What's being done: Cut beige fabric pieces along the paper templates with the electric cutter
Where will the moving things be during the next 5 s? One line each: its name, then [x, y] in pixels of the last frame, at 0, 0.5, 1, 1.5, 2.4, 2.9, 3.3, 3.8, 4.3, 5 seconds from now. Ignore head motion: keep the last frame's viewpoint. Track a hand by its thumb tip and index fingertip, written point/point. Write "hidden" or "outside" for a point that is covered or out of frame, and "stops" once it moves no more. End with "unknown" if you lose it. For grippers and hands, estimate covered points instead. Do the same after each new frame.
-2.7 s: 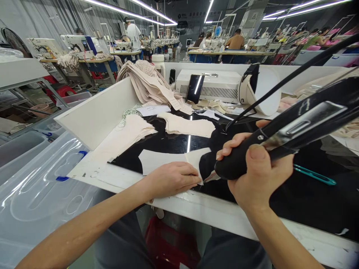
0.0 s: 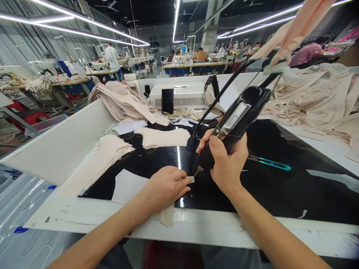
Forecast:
black electric cutter: [234, 123] [231, 123] [236, 126] [236, 124] [237, 125] [236, 122] [234, 123] [221, 125] [232, 125] [236, 126]
left hand: [189, 187]/[190, 181] [191, 187]/[191, 181] [191, 186]/[191, 181] [191, 187]/[190, 181] [182, 186]/[180, 190] [182, 186]/[183, 190] stops
right hand: [205, 134]/[216, 135] [204, 135]/[212, 134] [208, 138]/[214, 138] [209, 135]/[216, 134] [209, 137]/[218, 133] [208, 135]/[220, 132] [207, 134]/[217, 131] [195, 136]/[205, 135] [204, 136]/[215, 134] [205, 139]/[214, 135]

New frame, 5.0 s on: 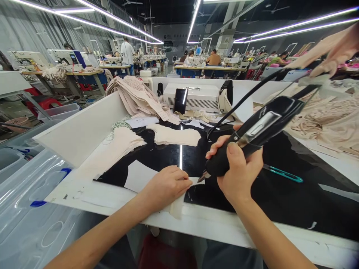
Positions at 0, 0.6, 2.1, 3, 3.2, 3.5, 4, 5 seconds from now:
black electric cutter: [259, 129] [262, 132] [267, 145] [272, 141] [254, 131] [245, 132] [236, 129] [225, 128]
pale beige fabric piece: [155, 180] [155, 180] [162, 170] stops
left hand: [190, 184]/[189, 187] [190, 183]/[189, 186] [174, 180]/[177, 186] [196, 224]/[194, 185] [196, 224]/[193, 186] [198, 225]/[194, 186] [197, 226]/[195, 187] [191, 218]/[192, 188]
right hand: [226, 138]/[231, 137] [230, 140]/[238, 134] [222, 150]/[238, 152] [225, 146]/[245, 140] [218, 138]/[232, 136] [211, 140]/[225, 137] [206, 136]/[217, 136] [199, 135]/[209, 137]

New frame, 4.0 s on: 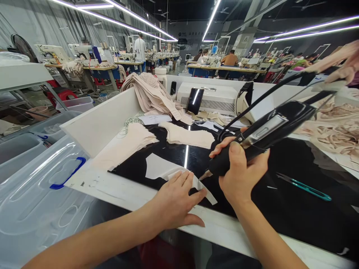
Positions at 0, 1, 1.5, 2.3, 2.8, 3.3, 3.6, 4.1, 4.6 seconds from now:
black electric cutter: [262, 134] [248, 132] [257, 135] [245, 131] [269, 121] [288, 139] [280, 143] [282, 145] [285, 145]
left hand: [203, 229]/[203, 189] [198, 220]/[201, 190] [196, 214]/[194, 190] [184, 191]/[191, 183] [175, 183]/[175, 187] [176, 184]/[175, 196] [194, 196]/[194, 201] [192, 190]/[194, 193] [193, 192]/[194, 190]
right hand: [227, 139]/[237, 140] [218, 137]/[228, 140] [224, 140]/[231, 143] [216, 136]/[226, 136] [229, 133]/[237, 131] [243, 145]/[254, 146] [237, 149]/[248, 148] [237, 151]/[249, 145] [237, 152]/[251, 145]

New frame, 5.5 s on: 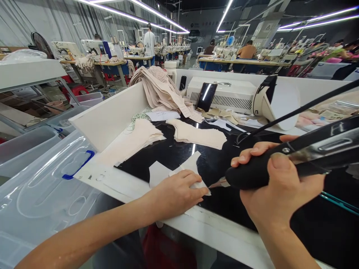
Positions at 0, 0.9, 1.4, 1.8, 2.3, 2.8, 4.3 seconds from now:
black electric cutter: [314, 152] [284, 135] [305, 146] [321, 150] [319, 143] [301, 134] [313, 146]
pale beige fabric piece: [181, 172] [182, 171] [184, 187] [191, 186] [190, 187] [190, 186] [186, 208]
left hand: [199, 197]/[205, 193] [201, 198]/[207, 192] [214, 226]/[212, 200] [209, 207]/[201, 198] [199, 207]/[200, 194] [198, 207]/[200, 194] [190, 206]/[196, 192]
right hand: [256, 147]/[283, 140] [243, 135]/[263, 134] [243, 148]/[266, 141] [249, 152]/[266, 146] [244, 146]/[255, 142] [239, 139]/[249, 141] [244, 150]/[257, 144]

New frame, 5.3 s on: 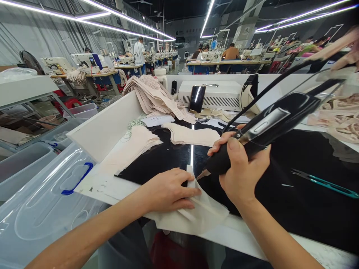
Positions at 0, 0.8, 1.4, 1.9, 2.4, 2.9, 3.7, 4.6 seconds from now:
black electric cutter: [264, 127] [303, 122] outside stops
pale beige fabric piece: [194, 209] [185, 206] [179, 200] [176, 201] [175, 203] [182, 210] [179, 219] [179, 220]
teal thread snips: [326, 184] [326, 184] [326, 184] [289, 175] [297, 179] [281, 203] [227, 208] [222, 209]
left hand: [194, 208]/[198, 193] [191, 184]/[189, 185] [195, 182]/[196, 180] [194, 180]/[189, 185] [196, 183]/[192, 184] [228, 203]/[211, 197] [228, 219]/[219, 212] [220, 217]/[215, 217]
right hand: [224, 135]/[236, 136] [249, 130]/[257, 127] [257, 165]/[259, 158] [286, 179]/[277, 171] [296, 178]/[293, 180] [269, 202]/[259, 196] [226, 207]/[208, 205] [223, 207]/[206, 212]

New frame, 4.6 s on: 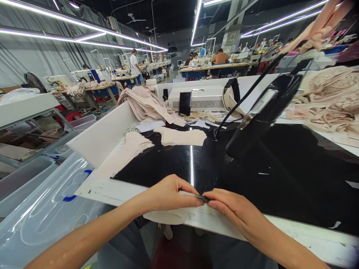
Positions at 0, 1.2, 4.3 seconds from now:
pale beige fabric piece: [169, 214] [171, 215] [177, 183]
teal thread snips: [204, 199] [202, 200] [258, 174]
left hand: [204, 207]/[203, 209] [203, 209]/[199, 215] [174, 159]/[173, 163]

